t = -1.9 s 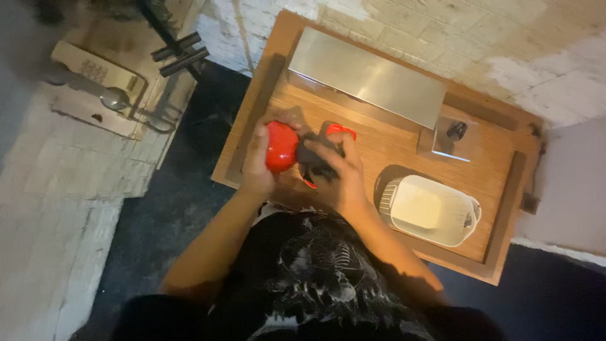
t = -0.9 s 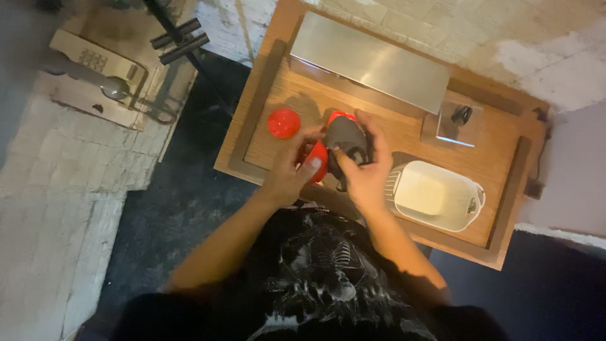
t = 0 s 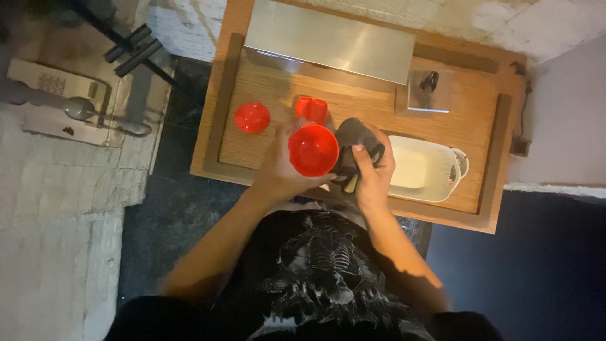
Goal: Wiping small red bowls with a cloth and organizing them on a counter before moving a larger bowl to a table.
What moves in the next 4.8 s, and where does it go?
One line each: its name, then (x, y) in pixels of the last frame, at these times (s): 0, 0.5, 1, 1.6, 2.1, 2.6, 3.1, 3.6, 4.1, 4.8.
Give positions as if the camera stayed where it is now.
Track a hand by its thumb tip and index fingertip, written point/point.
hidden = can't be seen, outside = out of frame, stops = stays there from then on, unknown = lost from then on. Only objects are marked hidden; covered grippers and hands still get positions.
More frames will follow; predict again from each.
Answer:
small red bowl: (313, 150) (359, 158) (394, 163) (387, 167) (335, 167) (292, 148) (291, 146) (293, 151) stops
small red bowl: (252, 117) (252, 117) (252, 117) (252, 117) (252, 117) (252, 117) (252, 117) (251, 115) (250, 117) (294, 131)
dark gray cloth: (357, 150) (388, 171) (405, 180) (398, 185) (364, 166) (310, 165) (309, 160) (308, 159) (311, 159) (310, 153)
left hand: (332, 179)/(300, 118) (375, 194)/(349, 129) (388, 161)/(390, 147) (383, 163)/(384, 158) (325, 158)/(322, 150) (281, 139)/(272, 137) (286, 140)/(277, 129) (254, 131)/(233, 97) (250, 132)/(235, 99) (296, 128)/(304, 119)
right hand: (356, 146)/(365, 128) (379, 174)/(397, 146) (397, 189)/(406, 165) (394, 193)/(394, 175) (358, 167)/(360, 150) (303, 157)/(304, 150) (305, 154)/(309, 147) (304, 148)/(309, 142) (307, 147)/(312, 143) (308, 160)/(306, 137)

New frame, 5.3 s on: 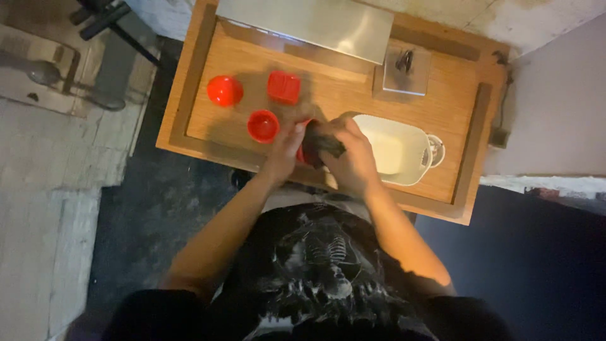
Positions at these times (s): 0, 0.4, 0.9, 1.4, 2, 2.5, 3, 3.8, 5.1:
small red bowl: (305, 140) (321, 148) (308, 140) (289, 119) (282, 91) (288, 109) (277, 91) (256, 74) (272, 103)
dark gray cloth: (321, 145) (339, 164) (318, 148) (287, 119) (309, 99) (300, 85) (284, 89) (281, 95) (283, 89)
left hand: (300, 124)/(315, 121) (320, 136)/(331, 134) (302, 125)/(313, 122) (278, 92)/(296, 97) (256, 70)/(266, 54) (275, 93)/(292, 93) (259, 64)/(285, 59) (220, 36)/(259, 35) (256, 72)/(282, 70)
right hand: (322, 153)/(316, 130) (332, 174)/(328, 154) (317, 159)/(312, 137) (289, 127)/(284, 106) (313, 93)/(327, 83) (286, 95)/(302, 64) (281, 103)/(278, 69) (276, 105)/(276, 72) (273, 91)/(278, 66)

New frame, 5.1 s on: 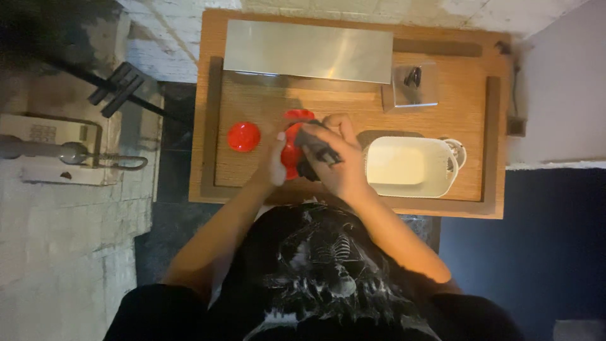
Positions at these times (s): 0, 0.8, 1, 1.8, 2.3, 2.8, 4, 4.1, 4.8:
small red bowl: (294, 145) (318, 152) (323, 172) (395, 161) (324, 168) (277, 161) (289, 162) (303, 159) (369, 165)
dark gray cloth: (315, 149) (346, 148) (355, 163) (418, 166) (351, 150) (293, 149) (311, 153) (332, 148) (410, 159)
left hand: (281, 130)/(303, 120) (323, 164)/(323, 140) (333, 189)/(336, 156) (402, 187)/(406, 139) (342, 185)/(336, 156) (303, 181)/(300, 135) (307, 177)/(307, 148) (318, 180)/(313, 140) (375, 186)/(376, 169)
right hand: (306, 151)/(307, 129) (338, 139)/(348, 125) (345, 164)/(347, 140) (410, 170)/(408, 148) (342, 149)/(339, 125) (294, 166)/(279, 140) (302, 155)/(296, 134) (319, 140)/(321, 120) (402, 152)/(407, 135)

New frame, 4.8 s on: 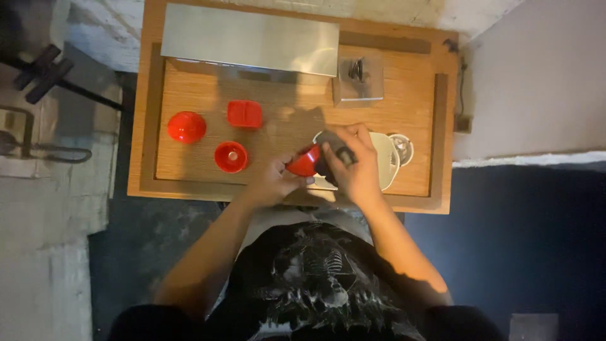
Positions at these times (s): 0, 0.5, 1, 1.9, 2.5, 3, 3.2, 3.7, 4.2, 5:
small red bowl: (305, 161) (279, 161) (219, 138) (165, 93) (172, 78) (240, 82) (302, 93) (427, 108) (305, 100) (152, 107)
dark gray cloth: (333, 154) (302, 163) (243, 151) (263, 93) (293, 108) (321, 135) (360, 143) (447, 158) (352, 138) (219, 144)
left hand: (310, 182)/(312, 165) (284, 178)/(288, 163) (239, 162)/(237, 156) (190, 132)/(172, 102) (206, 122)/(183, 106) (244, 143)/(247, 116) (299, 146)/(313, 116) (420, 148)/(443, 126) (299, 135)/(303, 118) (131, 156)/(139, 136)
right hand: (326, 147)/(329, 129) (294, 165)/(288, 142) (235, 147)/(229, 128) (244, 74)/(257, 54) (274, 104)/(287, 65) (306, 131)/(324, 97) (343, 139)/(364, 113) (438, 151)/(456, 124) (350, 131)/(357, 105) (201, 139)/(195, 107)

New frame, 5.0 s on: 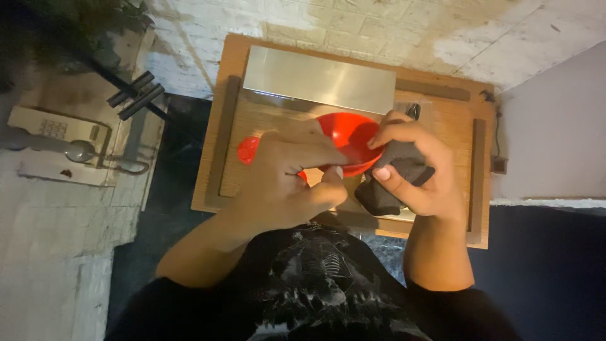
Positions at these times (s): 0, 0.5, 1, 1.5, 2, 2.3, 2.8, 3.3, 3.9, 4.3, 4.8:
small red bowl: (348, 144) (360, 132) (396, 137) (407, 137) (360, 137) (337, 131) (337, 141) (399, 167) (433, 190) (399, 191) (390, 180)
dark gray cloth: (393, 176) (403, 175) (432, 180) (443, 177) (398, 172) (373, 166) (374, 174) (429, 202) (463, 216) (423, 209) (412, 202)
left hand: (333, 181)/(348, 166) (349, 171)/(350, 161) (393, 182)/(405, 148) (400, 166)/(404, 126) (315, 92)/(322, 74) (268, 90)/(264, 82) (312, 126)/(308, 125) (391, 171)/(380, 160) (426, 178)/(430, 166) (378, 170)/(374, 184) (389, 196)/(385, 187)
right hand: (375, 171)/(375, 146) (381, 163)/(392, 138) (411, 168)/(424, 147) (427, 167)/(438, 150) (379, 166)/(386, 147) (356, 160)/(363, 141) (355, 168)/(362, 151) (416, 192)/(424, 177) (445, 211)/(453, 199) (410, 210)/(413, 197) (401, 199)/(402, 186)

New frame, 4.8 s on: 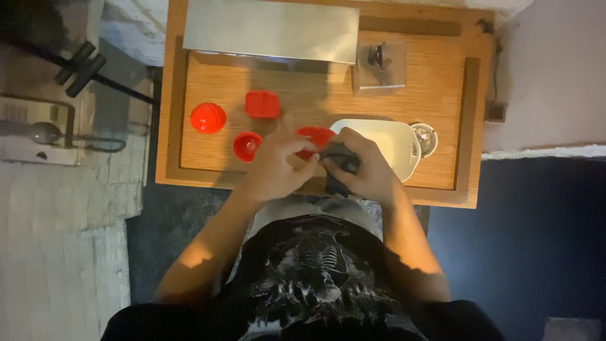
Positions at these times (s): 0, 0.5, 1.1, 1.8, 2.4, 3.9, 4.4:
small red bowl: (315, 142) (323, 145) (271, 135) (227, 129) (242, 123) (237, 127) (242, 112)
dark gray cloth: (340, 166) (348, 166) (315, 166) (222, 130) (259, 146) (260, 128) (256, 152)
left hand: (316, 160)/(313, 151) (281, 118)/(285, 116) (251, 129)/(275, 122) (210, 109)/(233, 102) (216, 111)/(241, 105) (207, 110)/(251, 102) (202, 98)/(246, 90)
right hand: (327, 164)/(328, 149) (334, 164)/(335, 150) (298, 171)/(306, 138) (224, 137)/(209, 117) (255, 143)/(264, 118) (263, 129)/(254, 104) (260, 168)/(241, 148)

